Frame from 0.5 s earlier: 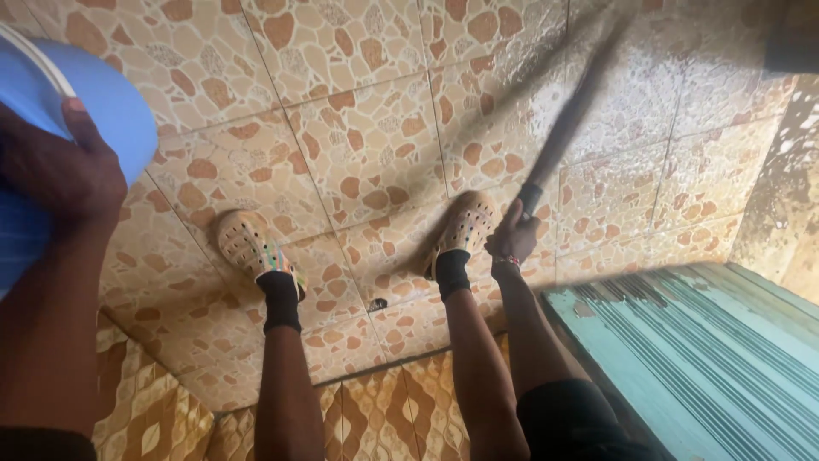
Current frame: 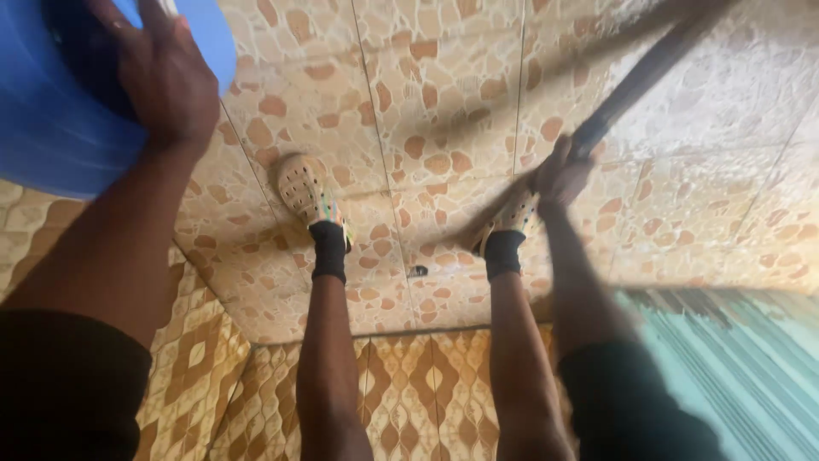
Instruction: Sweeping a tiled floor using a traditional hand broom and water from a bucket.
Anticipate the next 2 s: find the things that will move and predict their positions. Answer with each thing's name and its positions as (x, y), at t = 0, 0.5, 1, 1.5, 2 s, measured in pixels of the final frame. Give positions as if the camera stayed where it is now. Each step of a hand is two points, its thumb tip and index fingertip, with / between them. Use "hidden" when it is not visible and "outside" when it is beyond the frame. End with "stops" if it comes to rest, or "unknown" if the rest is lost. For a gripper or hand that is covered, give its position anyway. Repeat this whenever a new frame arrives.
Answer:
blue plastic bucket: (92, 74) (65, 66) stops
straw hand broom: (630, 90) (353, 77) (337, 105) (391, 105) (376, 106)
left hand: (182, 43)/outside (187, 34)/outside (204, 45)/outside (206, 41)/outside (215, 38)/outside
right hand: (562, 140)/(576, 158) (421, 148)/(444, 140) (404, 186)/(426, 182) (442, 192)/(466, 192) (422, 191)/(445, 193)

